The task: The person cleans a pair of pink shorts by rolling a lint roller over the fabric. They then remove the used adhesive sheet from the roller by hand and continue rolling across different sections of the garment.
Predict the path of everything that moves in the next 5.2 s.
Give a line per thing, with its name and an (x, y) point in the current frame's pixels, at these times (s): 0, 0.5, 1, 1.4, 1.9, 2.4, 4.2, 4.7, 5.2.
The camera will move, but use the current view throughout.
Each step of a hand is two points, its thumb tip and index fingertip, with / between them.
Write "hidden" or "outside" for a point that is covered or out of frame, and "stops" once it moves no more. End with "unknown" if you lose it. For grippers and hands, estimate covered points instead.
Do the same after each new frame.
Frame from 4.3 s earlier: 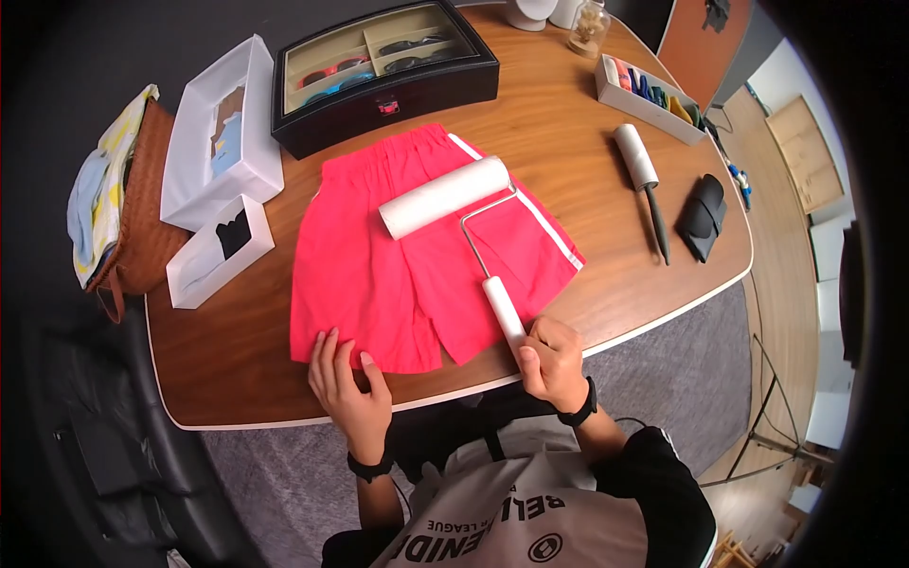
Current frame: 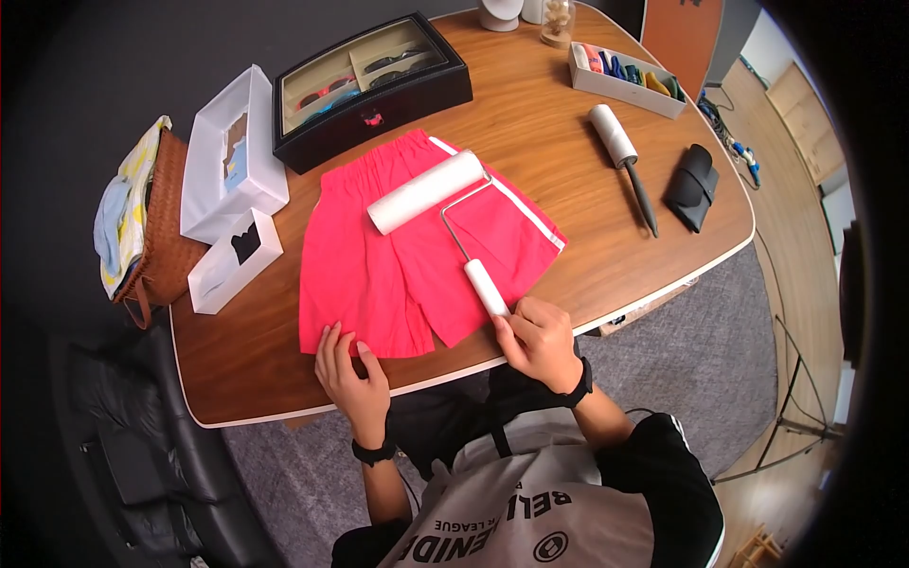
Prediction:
large white lint roller: (425, 192) (423, 192) (423, 192) (425, 184) (442, 216) (431, 189) (406, 178) (418, 194) (401, 174)
right hand: (497, 320)/(513, 328) (496, 320)/(512, 329) (493, 323)/(511, 331) (481, 344)/(505, 330) (512, 373)/(524, 362) (492, 345)/(522, 336) (479, 328)/(506, 318) (488, 332)/(517, 334) (481, 331)/(498, 310)

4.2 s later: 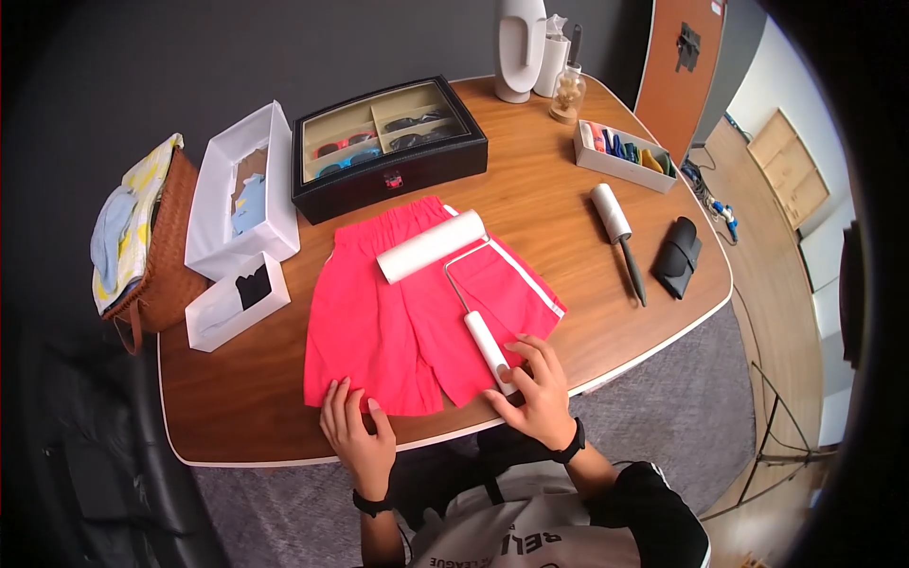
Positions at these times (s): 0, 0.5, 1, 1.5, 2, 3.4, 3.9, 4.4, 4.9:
large white lint roller: (430, 247) (439, 263) (427, 243) (440, 265) (443, 271) (442, 271) (439, 265) stops

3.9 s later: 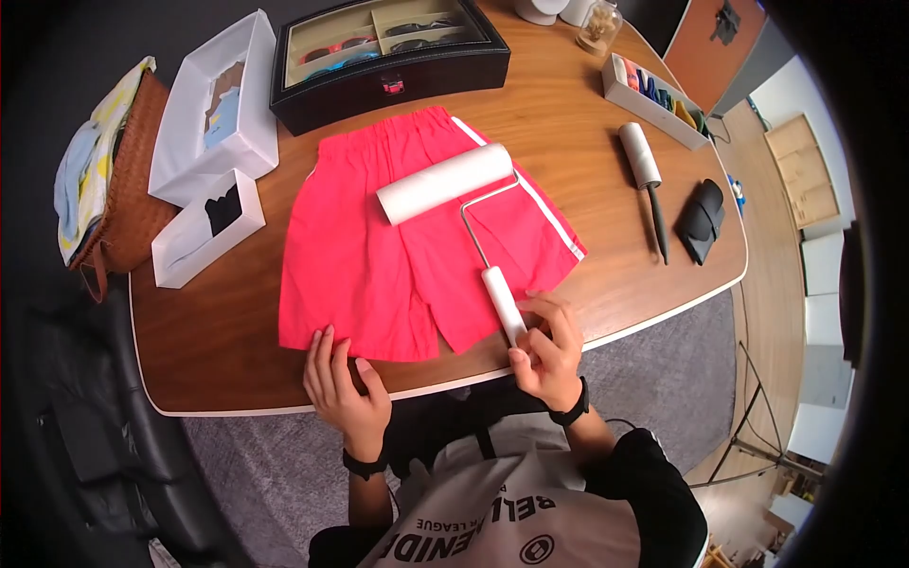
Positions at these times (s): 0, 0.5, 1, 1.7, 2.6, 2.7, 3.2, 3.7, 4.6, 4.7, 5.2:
right hand: (504, 347)/(530, 344) (500, 335)/(527, 340) (505, 331)/(527, 339) (506, 329)/(528, 341) (510, 329)/(525, 339) (511, 329)/(525, 339) (515, 332)/(526, 336) (512, 328)/(525, 335) (512, 325)/(523, 333) (512, 327)/(525, 334) (513, 343)/(536, 350)

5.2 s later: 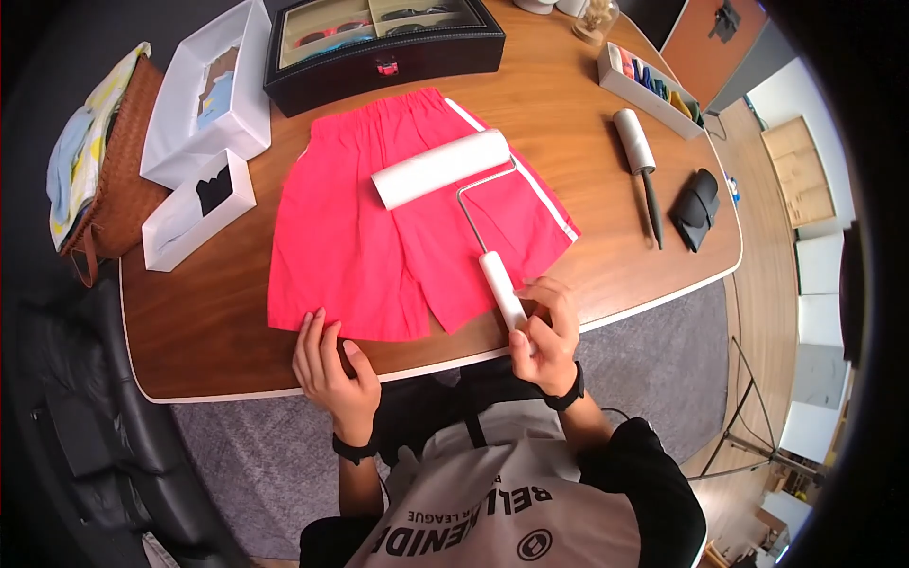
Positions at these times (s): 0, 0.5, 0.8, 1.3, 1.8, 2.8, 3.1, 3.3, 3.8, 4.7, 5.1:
large white lint roller: (440, 169) (447, 171) (447, 165) (452, 181) (457, 144) (446, 126) (503, 235) (484, 208) (458, 201) (449, 110) (411, 133)
right hand: (507, 322)/(530, 330) (513, 332)/(530, 331) (504, 328)/(527, 328) (502, 360)/(528, 348) (502, 332)/(537, 320) (500, 324)/(538, 314) (591, 409)/(598, 381) (587, 365)/(594, 352) (491, 247)/(512, 185) (480, 110)/(489, 64) (457, 199)/(461, 144)

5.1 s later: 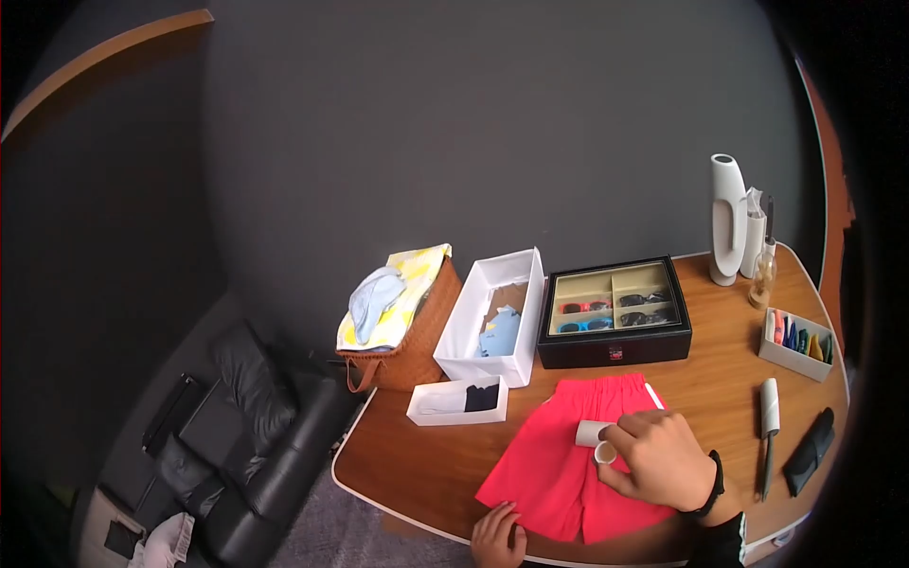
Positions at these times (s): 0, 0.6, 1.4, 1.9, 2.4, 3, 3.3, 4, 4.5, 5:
large white lint roller: (599, 433) (612, 420) (639, 438) (643, 385) (616, 466) (644, 408) (640, 412) (600, 456) (622, 419) (628, 507)
left hand: (518, 527)/(513, 515) (521, 522)/(518, 509) (550, 422)/(549, 435) (535, 415)/(547, 426) (524, 413)/(539, 417) stops
right hand: (607, 463)/(616, 441) (599, 472)/(609, 454) (607, 523)/(618, 503) (608, 446)/(622, 434) (605, 520)/(621, 498) (600, 478)/(628, 455) (604, 473)/(619, 456) (604, 468)/(606, 450) (606, 473)/(616, 451) (606, 481)/(622, 466)

